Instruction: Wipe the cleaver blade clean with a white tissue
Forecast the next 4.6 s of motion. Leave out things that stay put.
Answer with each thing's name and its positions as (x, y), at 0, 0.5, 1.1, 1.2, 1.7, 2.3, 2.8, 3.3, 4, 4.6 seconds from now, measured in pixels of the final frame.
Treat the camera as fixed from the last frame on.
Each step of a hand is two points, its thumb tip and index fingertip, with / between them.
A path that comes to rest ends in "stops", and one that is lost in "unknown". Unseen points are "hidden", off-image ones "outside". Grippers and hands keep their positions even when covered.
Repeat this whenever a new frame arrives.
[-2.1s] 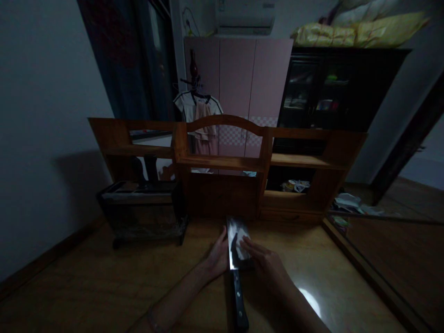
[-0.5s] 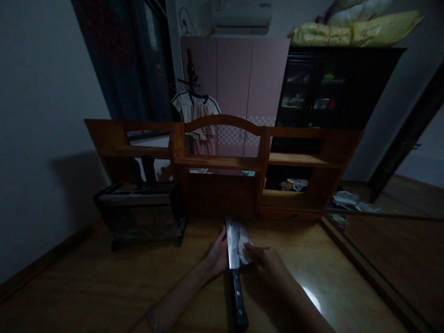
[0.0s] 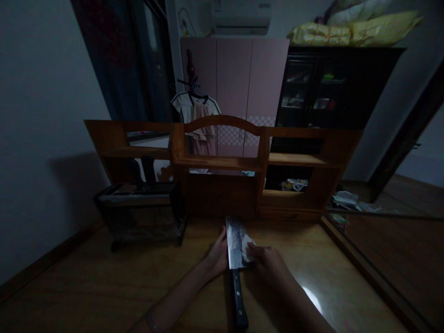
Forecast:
white tissue: (246, 247) (247, 247) (232, 253) (233, 254) (248, 240) (237, 249) (249, 240) (233, 255) (227, 258) (253, 249)
left hand: (228, 227)/(247, 235) (229, 227)/(247, 234) (226, 227)/(240, 238) (225, 227)/(240, 238) (226, 226)/(246, 232) (225, 227)/(243, 235) (226, 227)/(244, 232) (226, 227)/(243, 237) (225, 227)/(239, 239) (227, 227)/(245, 233)
right hand: (257, 259)/(244, 251) (257, 257)/(244, 249) (249, 268)/(228, 252) (249, 268)/(229, 253) (261, 254)/(247, 239) (253, 261)/(235, 249) (260, 252)/(249, 237) (245, 266)/(231, 254) (243, 269)/(227, 262) (259, 255)/(249, 250)

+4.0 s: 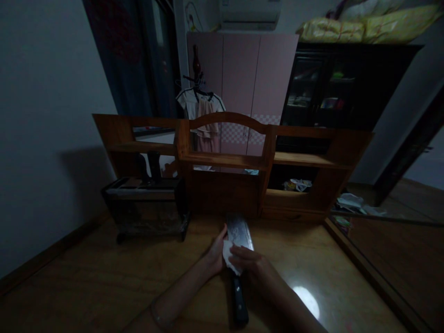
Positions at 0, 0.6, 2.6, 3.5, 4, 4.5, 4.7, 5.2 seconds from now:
white tissue: (230, 255) (255, 247) hidden (247, 259) (257, 252) (242, 247) (237, 252) (234, 252)
right hand: (246, 267)/(230, 259) (262, 254)/(252, 249) unknown

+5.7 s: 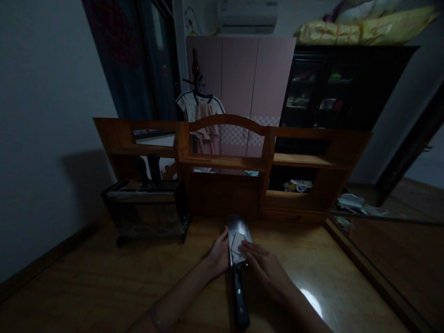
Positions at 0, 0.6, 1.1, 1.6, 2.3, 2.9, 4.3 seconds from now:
right hand: (249, 258)/(239, 247) (253, 262)/(239, 247) (250, 261)/(239, 249) (253, 254)/(247, 251) (248, 268)/(231, 251) (247, 257)/(237, 242) (243, 269)/(228, 254)

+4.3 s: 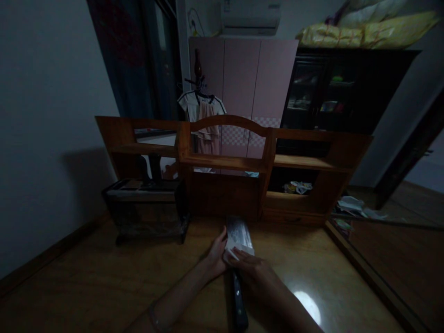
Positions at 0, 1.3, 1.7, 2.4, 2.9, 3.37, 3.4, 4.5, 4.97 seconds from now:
white tissue: (232, 255) (237, 253) (236, 263) (233, 257) (232, 255) (240, 261) (241, 260) (234, 256) (240, 258)
right hand: (243, 270)/(228, 255) (245, 259)/(236, 249) (243, 263)/(236, 263) (242, 269)/(230, 252) (242, 270)/(228, 253) (247, 272)/(233, 263) (247, 273)/(233, 263) (243, 273)/(229, 259) (246, 275)/(233, 263)

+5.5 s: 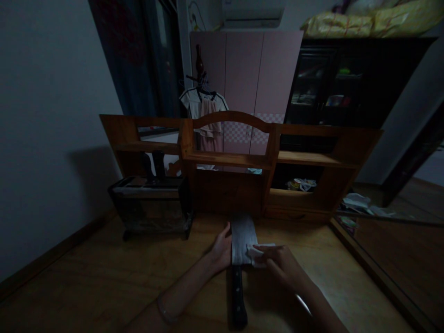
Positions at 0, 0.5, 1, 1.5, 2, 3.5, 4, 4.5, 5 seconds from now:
white tissue: (257, 254) (255, 239) (246, 244) (248, 257) (271, 233) (253, 252) (234, 251) (249, 246) (243, 236)
right hand: (264, 260)/(256, 265) (263, 251)/(252, 243) (252, 257)/(242, 244) (254, 260)/(245, 265) (280, 235)/(267, 229) (262, 253)/(252, 254) (244, 263)/(230, 254) (256, 248)/(247, 239) (243, 261)/(237, 239)

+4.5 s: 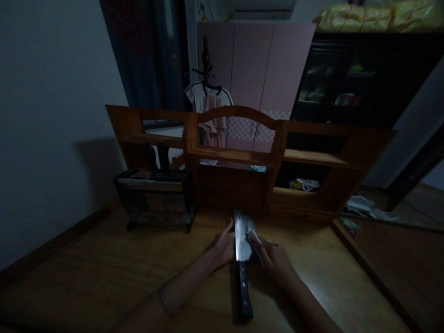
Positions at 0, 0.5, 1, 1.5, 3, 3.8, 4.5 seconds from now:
steel cleaver with black handle: (242, 255) (246, 256) (245, 260) (246, 265) (238, 246) (234, 245) (233, 242)
white tissue: (250, 242) (245, 232) (265, 222) (256, 227) (235, 263) (243, 247) (240, 300)
left hand: (232, 219)/(254, 233) (236, 220)/(252, 232) (238, 221)/(261, 239) (243, 225)/(260, 246) (233, 221)/(246, 231) (229, 219)/(243, 227) (228, 218)/(243, 223)
right hand: (257, 245)/(249, 235) (244, 257)/(239, 235) (260, 239)/(263, 220) (253, 244)/(252, 223) (243, 264)/(232, 256) (250, 253)/(241, 239) (247, 287)/(237, 302)

